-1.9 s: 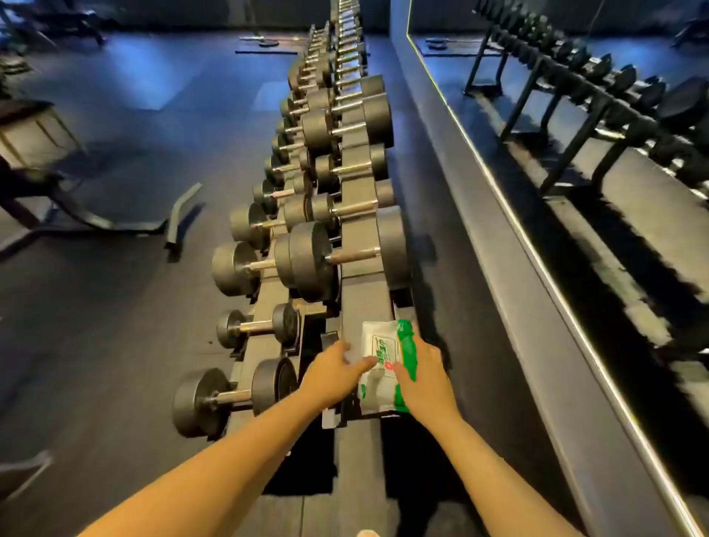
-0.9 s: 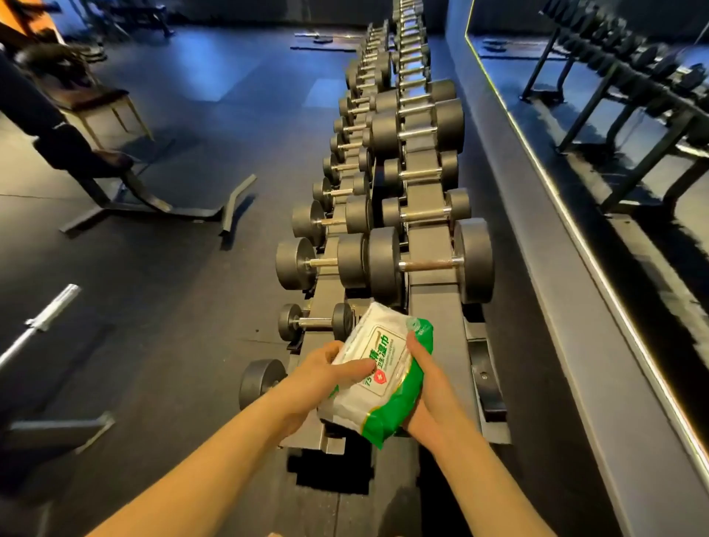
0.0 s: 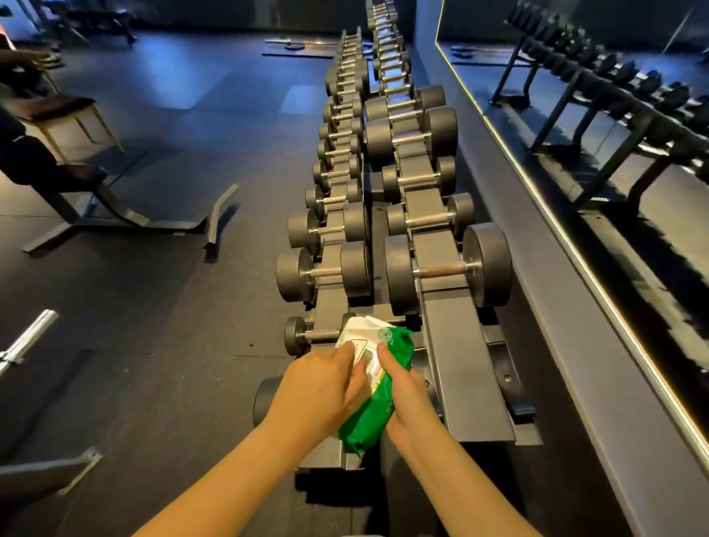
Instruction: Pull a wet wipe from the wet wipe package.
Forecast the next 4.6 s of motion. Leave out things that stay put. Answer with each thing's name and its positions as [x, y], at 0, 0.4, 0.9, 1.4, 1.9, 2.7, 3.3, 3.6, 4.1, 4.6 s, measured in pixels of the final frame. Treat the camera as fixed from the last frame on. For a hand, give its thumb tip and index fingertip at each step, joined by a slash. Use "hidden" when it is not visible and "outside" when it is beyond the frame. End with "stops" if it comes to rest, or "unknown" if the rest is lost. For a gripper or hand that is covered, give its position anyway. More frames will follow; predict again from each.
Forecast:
green and white wet wipe package: [374, 382] [382, 376] [377, 380] [396, 367] [392, 363] [394, 367] [367, 396] [370, 394] [358, 406] [383, 367]
left hand: [365, 359]/[350, 372] [333, 367]/[331, 340] [361, 367]/[364, 356] [368, 385]/[366, 383] [362, 366]/[363, 368] [359, 353]/[364, 364] [345, 331]/[352, 333] [330, 323]/[336, 326] [318, 312]/[324, 314] [352, 342]/[349, 358]
right hand: [373, 349]/[369, 354] [393, 341]/[387, 342] [378, 344]/[376, 342] [403, 332]/[396, 333] [397, 330]/[398, 320] [399, 328]/[400, 321] [353, 381]/[369, 339] [357, 373]/[379, 334] [346, 386]/[360, 349] [368, 356]/[414, 309]

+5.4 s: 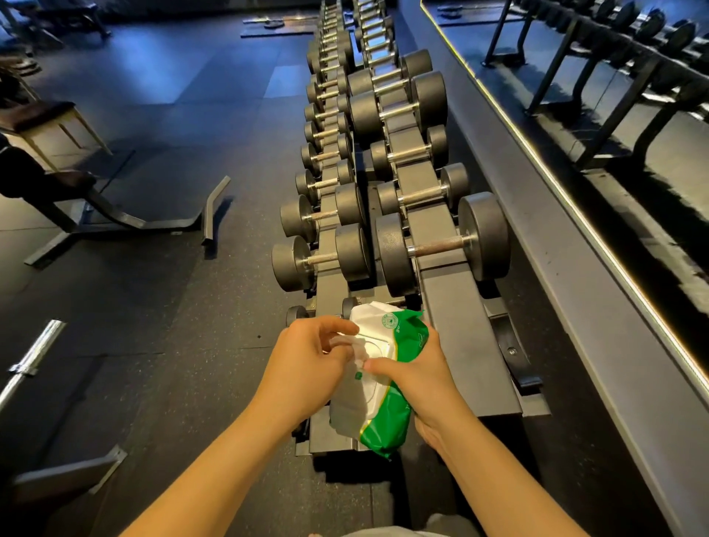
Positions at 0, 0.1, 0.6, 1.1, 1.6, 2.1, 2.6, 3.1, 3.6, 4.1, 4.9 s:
green and white wet wipe package: [378, 376] [377, 379] [388, 373] [395, 386] [384, 397] [397, 401] [402, 383] [386, 401] [401, 390] [401, 382] [404, 379]
white wet wipe: [356, 350] [357, 351] [355, 323] [340, 307] [365, 343] [370, 345] [356, 355] [347, 353] [300, 256] [362, 416] [368, 412]
left hand: [346, 345]/[362, 328] [349, 344]/[364, 329] [343, 305]/[352, 292] [301, 243]/[310, 238] [355, 308]/[376, 299] [351, 258]/[357, 266] [332, 367]/[327, 335] [355, 302]/[354, 321] [273, 221]/[287, 231] [372, 365]/[386, 362] [382, 358]/[379, 337]
right hand: [360, 373]/[399, 322] [359, 372]/[398, 321] [380, 366]/[418, 319] [390, 380]/[409, 342] [379, 353]/[380, 348] [389, 373]/[401, 356] [402, 357]/[412, 343] [383, 369]/[382, 352] [400, 368]/[405, 351] [401, 347]/[400, 340] [415, 326]/[411, 327]

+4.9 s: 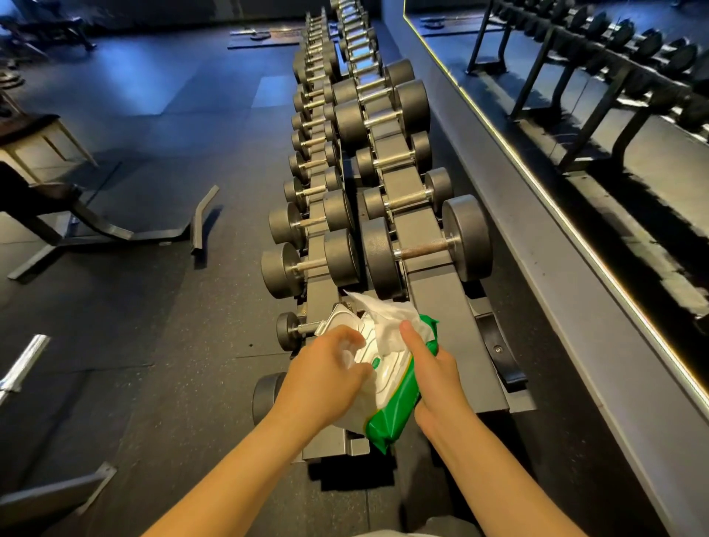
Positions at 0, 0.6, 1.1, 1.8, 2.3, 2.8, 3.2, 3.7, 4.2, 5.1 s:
green and white wet wipe package: [390, 379] [387, 385] [395, 382] [402, 389] [466, 362] [482, 369] [480, 368] [476, 363] stops
white wet wipe: [354, 412] [348, 420] [357, 420] hidden hidden [465, 396] [467, 394] [467, 383] [469, 381] [463, 390]
left hand: [367, 357]/[364, 338] [371, 365]/[374, 354] [365, 361]/[367, 361] [391, 391]/[398, 379] [439, 349]/[443, 355] [455, 364]/[463, 367] [457, 363]/[463, 365] [457, 359]/[462, 361] [461, 353]/[465, 355] [455, 351]/[460, 350]
right hand: [399, 326]/[396, 328] [390, 330]/[391, 331] [388, 348]/[398, 335] [385, 370]/[410, 341] [449, 351]/[493, 333] [468, 356]/[514, 322] [477, 362]/[459, 359] [463, 350]/[451, 324] [465, 348]/[463, 352] [465, 345]/[462, 349]

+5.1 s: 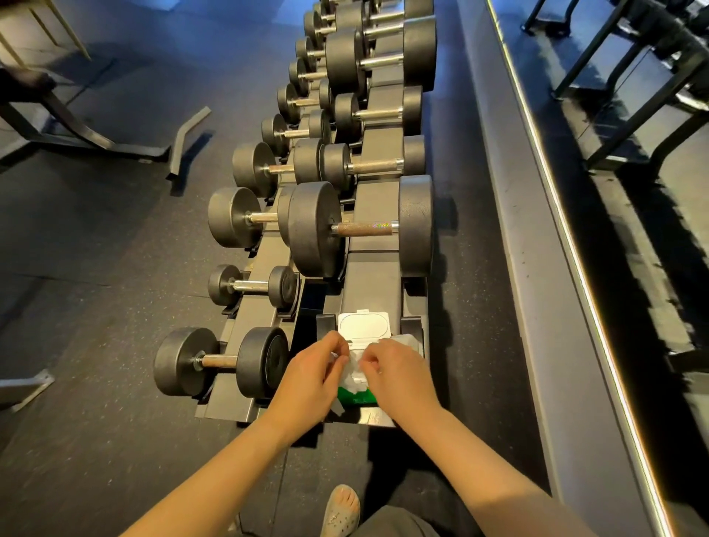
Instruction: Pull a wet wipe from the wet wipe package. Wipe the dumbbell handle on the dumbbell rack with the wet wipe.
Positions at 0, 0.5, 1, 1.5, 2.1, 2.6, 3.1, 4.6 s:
white wet wipe: [337, 404] [337, 406] [358, 380] [344, 382] [339, 377] [331, 406] [347, 402] [127, 406]
left hand: [346, 357]/[349, 359] [346, 358]/[349, 360] [369, 357]/[374, 347] [360, 358]/[344, 356] [356, 345]/[341, 321] [357, 375]/[341, 374] [360, 378]/[344, 369] [115, 404]/[130, 396]
right hand: [362, 352]/[361, 355] [366, 366]/[352, 352] [390, 364]/[383, 360] [379, 356]/[383, 368] [401, 345]/[404, 364] [395, 357]/[416, 354] [383, 367]/[409, 346] [136, 412]/[127, 408]

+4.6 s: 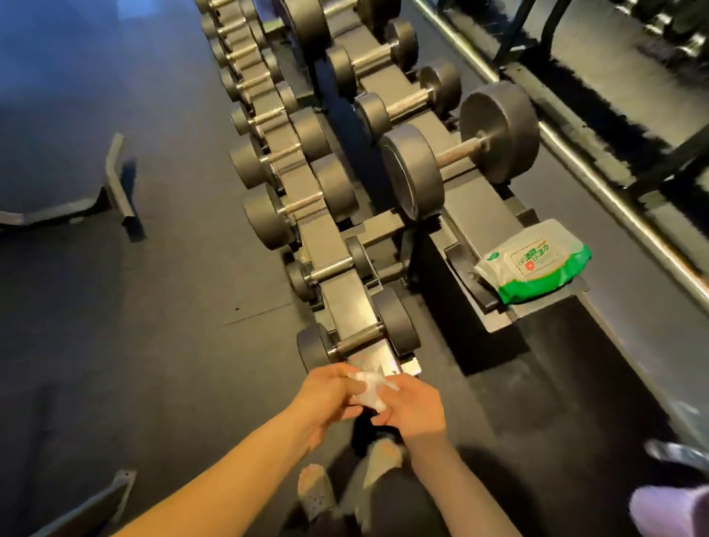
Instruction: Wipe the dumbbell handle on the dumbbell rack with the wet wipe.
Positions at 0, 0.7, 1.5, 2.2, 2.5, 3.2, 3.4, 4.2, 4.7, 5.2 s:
white wet wipe: [372, 390] [384, 343] [368, 336] [338, 352] [331, 337] [332, 337] [340, 348] [345, 352] [358, 343] [372, 326]
left hand: [360, 394]/[367, 382] [323, 321]/[319, 325] [326, 316]/[328, 324] [316, 316]/[322, 323] stops
right hand: [381, 391]/[377, 389] [403, 353]/[388, 345] [367, 346]/[361, 346] [340, 355]/[339, 348] [332, 336]/[335, 336] [334, 348]/[335, 347] [338, 356]/[336, 359] [348, 355]/[344, 354] [361, 351]/[361, 348] [371, 335]/[371, 332]

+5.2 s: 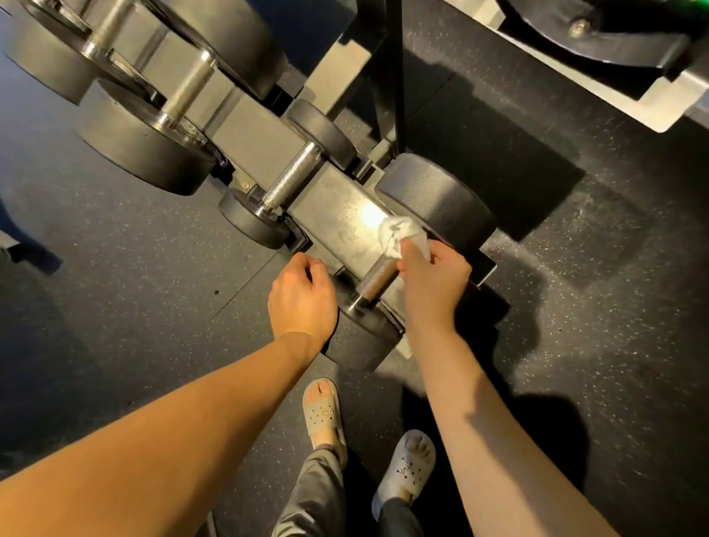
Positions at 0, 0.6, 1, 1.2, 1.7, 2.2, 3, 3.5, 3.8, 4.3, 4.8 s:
white wet wipe: [401, 236] [365, 282] [373, 271] [371, 275] [375, 269] [395, 235] [416, 237] [419, 266] [414, 239] [410, 233] [375, 238]
left hand: [311, 263]/[322, 276] [312, 263]/[323, 278] [315, 263]/[325, 277] [324, 261]/[332, 274] [365, 260]/[361, 259] [391, 238]/[383, 243] [418, 233]/[407, 232] [403, 239]/[411, 241] [409, 234]/[401, 233] [418, 236]/[417, 240] [385, 221]/[381, 225]
right hand: [405, 251]/[404, 247] [361, 290]/[369, 303] [367, 279]/[377, 298] [366, 286]/[373, 301] [439, 202]/[424, 206] [456, 146]/[436, 161] [459, 151]/[442, 171] [461, 151]/[445, 173] stops

